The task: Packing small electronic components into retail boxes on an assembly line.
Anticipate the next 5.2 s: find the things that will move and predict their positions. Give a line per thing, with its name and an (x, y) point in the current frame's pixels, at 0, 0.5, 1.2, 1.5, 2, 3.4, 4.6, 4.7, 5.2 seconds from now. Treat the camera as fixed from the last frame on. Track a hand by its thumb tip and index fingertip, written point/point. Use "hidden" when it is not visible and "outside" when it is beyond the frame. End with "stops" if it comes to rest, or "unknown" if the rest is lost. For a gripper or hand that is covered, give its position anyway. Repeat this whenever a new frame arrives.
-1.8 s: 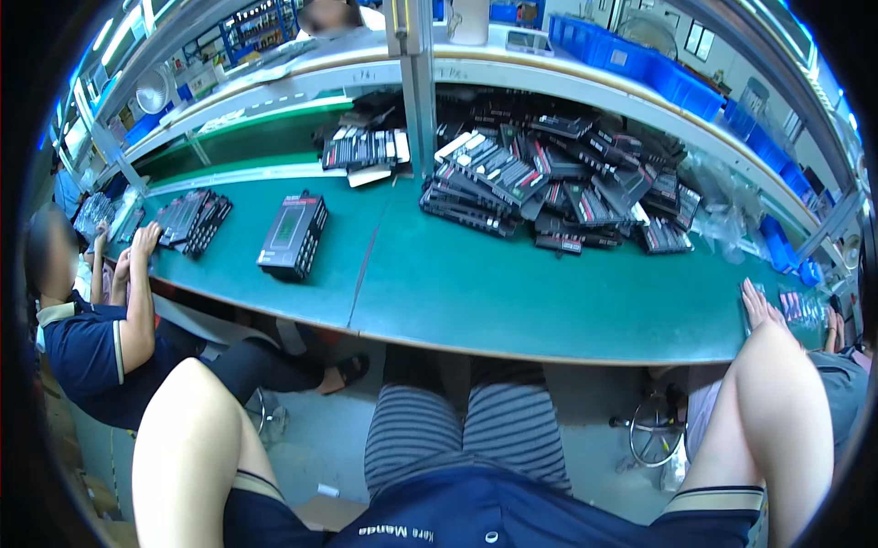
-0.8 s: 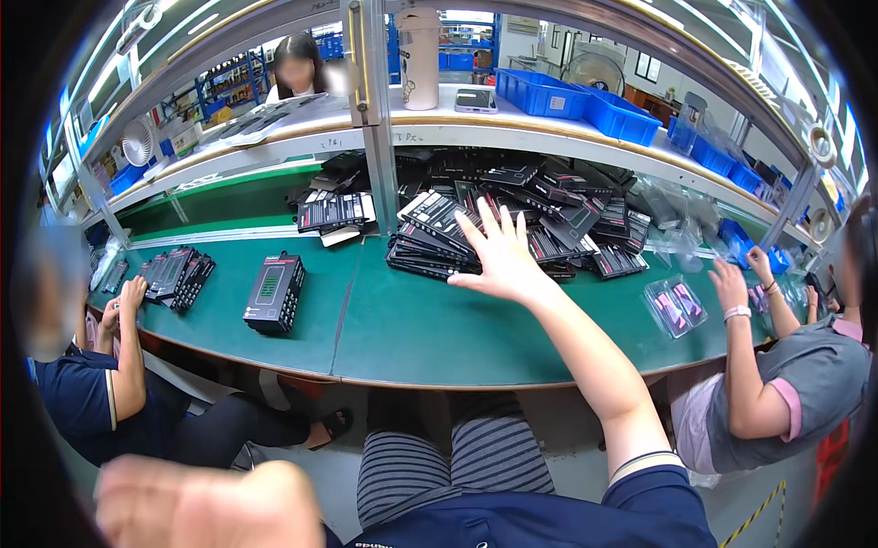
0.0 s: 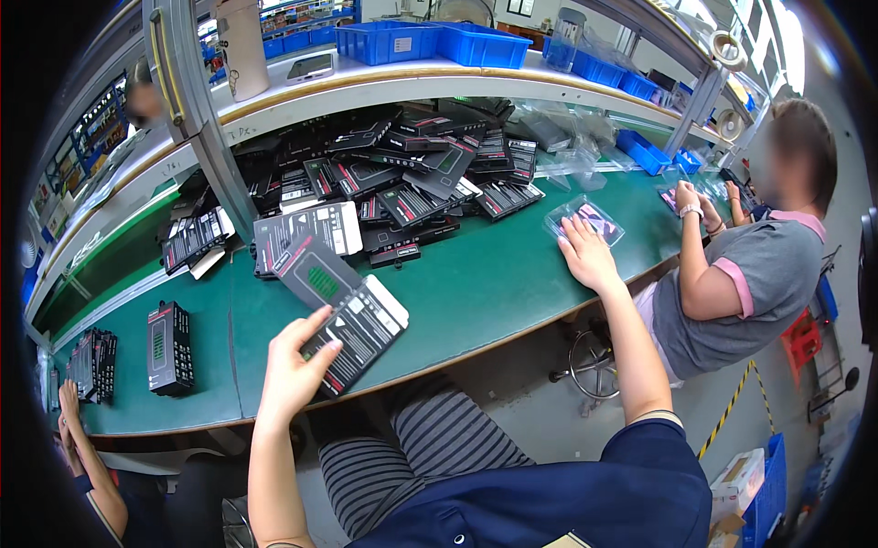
black retail box: (354, 336) (405, 354) (409, 336) (401, 342) (400, 311) (257, 384) (232, 380) stops
black retail box: (320, 277) (362, 282) (362, 282) (362, 282) (362, 282) (377, 302) (391, 352) (394, 349) (394, 344)
clear blister pack with pink component: (572, 230) (571, 229) (510, 261) (445, 350) hidden hidden hidden hidden hidden
clear blister pack with pink component: (598, 221) (598, 221) (598, 221) (598, 221) (598, 221) (598, 221) (546, 242) (539, 246) (474, 275)
left hand: (336, 343)/(327, 306) (420, 384)/(404, 331) (432, 368)/(412, 308) (414, 372)/(394, 314) (430, 346)/(390, 281) (253, 387)/(208, 357) (407, 384)/(381, 329) (411, 384)/(385, 327) (405, 377)/(385, 323)
right hand: (562, 238)/(568, 219) (549, 231)/(546, 208) (510, 272)/(510, 238) (466, 363)/(446, 337) (441, 276)/(440, 246) (360, 391)/(372, 365) (516, 249)/(523, 222) (515, 251)/(517, 225) (467, 298)/(458, 264)

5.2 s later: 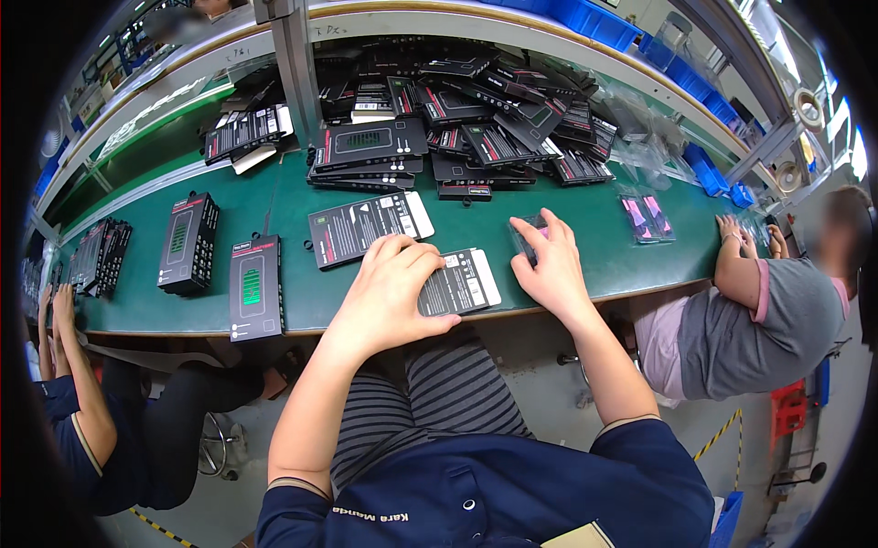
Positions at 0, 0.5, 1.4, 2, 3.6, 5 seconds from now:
black retail box: (444, 284) (459, 297) (422, 257) (256, 282) stops
black retail box: (368, 229) (368, 229) (368, 229) (367, 227) (431, 277) (434, 256)
clear blister pack with pink component: (532, 236) (487, 294) hidden hidden hidden hidden
clear blister pack with pink component: (635, 218) (635, 218) (635, 218) (635, 218) (505, 254) hidden
left hand: (447, 320)/(440, 259) (464, 326)/(463, 256) (417, 233)/(392, 227) (255, 292)/(224, 258) (440, 314)/(432, 245) (476, 290)/(401, 228)
right hand: (523, 256)/(522, 220) (473, 253)/(477, 253) (452, 238)/(469, 219) (377, 306)/(382, 261) (496, 291)/(491, 261) (463, 251)/(438, 205)

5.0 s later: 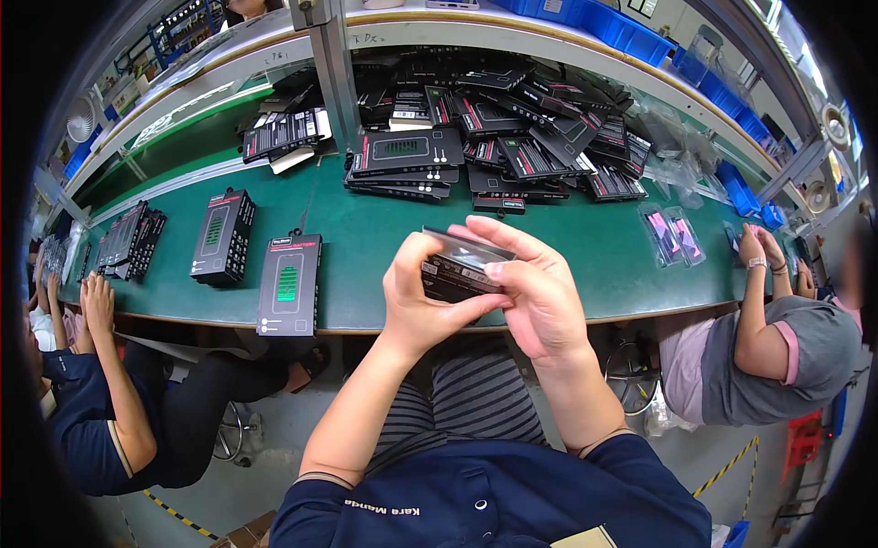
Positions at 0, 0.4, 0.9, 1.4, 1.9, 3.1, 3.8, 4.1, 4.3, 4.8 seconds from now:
black retail box: (464, 267) (457, 272) (461, 285) (462, 285) (428, 287) (271, 260) stops
black retail box: (407, 148) (407, 148) (407, 148) (407, 148) (407, 148) (474, 289) (453, 285) (460, 300) (467, 277) (457, 254)
clear blister pack with pink component: (661, 236) (661, 236) (661, 236) (661, 236) (661, 236) (638, 230) (534, 257) (504, 299) hidden hidden
left hand: (503, 302)/(433, 237) (496, 294)/(439, 248) (445, 249)/(421, 228) (453, 261)/(426, 261) (385, 260)/(369, 231) (455, 329)/(484, 292) (467, 318)/(457, 246) (468, 331)/(467, 260) (477, 314)/(470, 233) (492, 289)/(423, 221)
right hand: (493, 263)/(470, 217) (480, 265)/(459, 228) (475, 273)/(486, 226) (501, 257)/(497, 239) (424, 340)/(456, 341) (629, 241)/(638, 220) (534, 280)/(536, 247) (494, 280)/(497, 267) (510, 240)/(507, 206) (489, 238)/(458, 226)

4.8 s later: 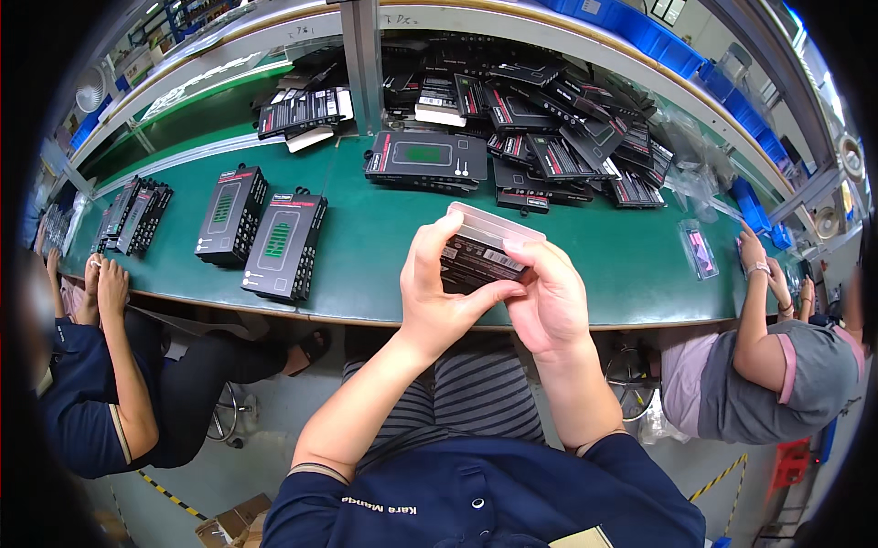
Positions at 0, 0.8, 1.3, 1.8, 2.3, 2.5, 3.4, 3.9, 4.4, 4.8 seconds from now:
black retail box: (483, 252) (460, 267) (285, 231) (278, 240) (278, 240) (278, 240) (278, 240) (278, 240) (278, 240) hidden
black retail box: (427, 155) (427, 155) (427, 160) (473, 312) (448, 279) (456, 276) (480, 295) (463, 257) (464, 262) (265, 238)
clear blister pack with pink component: (698, 249) (698, 249) (698, 249) (695, 243) (659, 240) (586, 257) hidden hidden hidden hidden
left hand: (512, 289)/(450, 214) (433, 246)/(405, 221) (305, 236)/(292, 206) (445, 339)/(472, 292) (452, 295)/(452, 244) (465, 300)/(460, 240) (490, 324)/(499, 238) (451, 221)/(431, 210) (406, 228)/(397, 212) (254, 240)/(238, 215)
right hand: (517, 238)/(485, 223) (456, 284)/(492, 269) (451, 195)/(437, 162) (682, 244)/(695, 232) (652, 244)/(652, 219) (581, 277)/(578, 242) (511, 264)/(524, 207) (490, 241)/(493, 220) (457, 280)/(493, 278) (432, 214)/(426, 173)

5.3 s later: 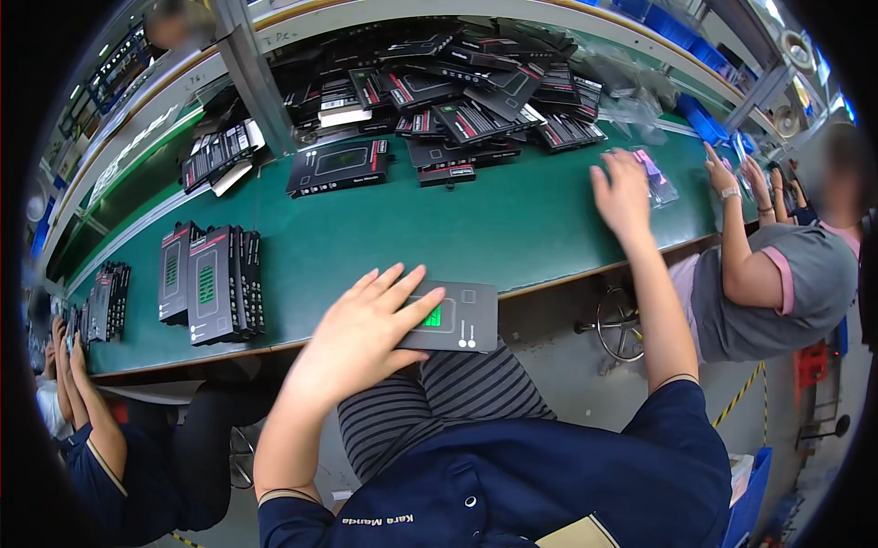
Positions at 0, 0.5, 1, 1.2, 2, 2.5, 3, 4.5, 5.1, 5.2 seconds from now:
black retail box: (432, 316) (404, 262) (411, 261) (409, 263) (424, 288) (387, 241) (376, 276) (212, 284) stops
black retail box: (338, 164) (338, 164) (338, 164) (338, 164) (338, 164) (338, 164) (338, 164) (341, 248) (418, 272) (327, 256)
clear blister pack with pink component: (626, 182) (583, 190) (568, 197) (526, 217) (449, 284) hidden hidden hidden hidden hidden
clear blister pack with pink component: (654, 177) (654, 177) (654, 177) (654, 177) (654, 177) (654, 177) (654, 177) (654, 177) (610, 180) (607, 184)
left hand: (424, 353)/(432, 288) (418, 292)/(406, 233) (434, 292)/(422, 230) (434, 292)/(417, 228) (445, 315)/(431, 240) (455, 262)/(345, 201) (371, 239)/(344, 239) (416, 288)/(370, 233) (391, 295)/(390, 260) (362, 276)/(370, 263)
right hand: (589, 179)/(599, 166) (574, 208)/(581, 173) (558, 211)/(555, 176) (527, 233)/(532, 193) (446, 248)/(444, 229) (431, 203)/(390, 188) (411, 245)/(402, 230) (459, 229)/(461, 216) (583, 177)/(593, 154) (582, 179)/(592, 154)

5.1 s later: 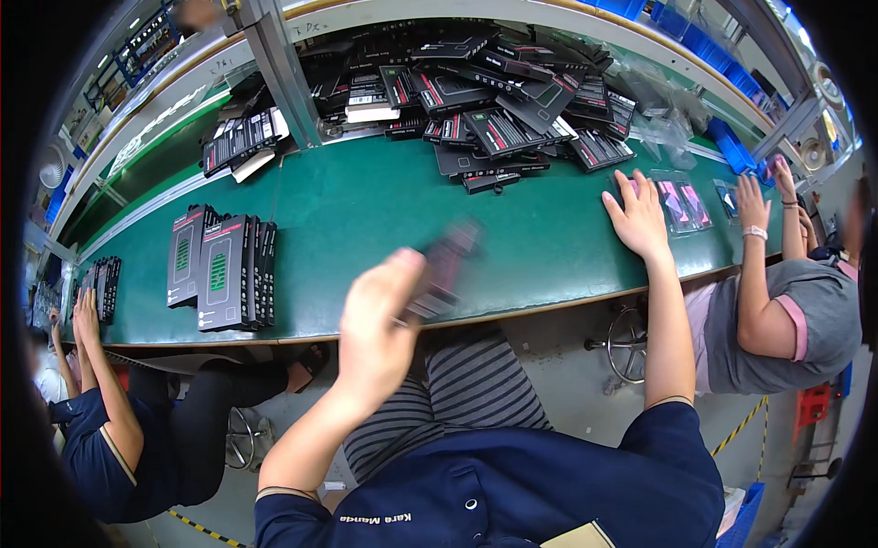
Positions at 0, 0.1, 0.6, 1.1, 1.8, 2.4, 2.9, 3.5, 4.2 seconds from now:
black retail box: (432, 278) (342, 253) (388, 276) (395, 295) (380, 253) (370, 279) (380, 291) (236, 267) (237, 272)
black retail box: hidden hidden hidden hidden hidden hidden hidden (539, 101) (406, 285)
clear blister pack with pink component: (634, 201) (631, 204) (514, 247) (447, 292) hidden hidden hidden hidden hidden
left hand: (402, 301)/(404, 265) (374, 280)/(384, 266) (408, 311)/(409, 245) (423, 325)/(424, 257) (450, 273)/(350, 219) (370, 237)/(348, 234) (346, 241)/(331, 219) (227, 268)/(207, 250) (395, 299)/(384, 255)
right hand: (606, 195)/(619, 172) (605, 196)/(618, 172) (512, 270)/(517, 227) (463, 326)/(448, 302) (422, 240)/(384, 215) (419, 249)/(427, 228) (402, 295)/(425, 291) (551, 119)/(549, 97) (647, 191)/(651, 174)

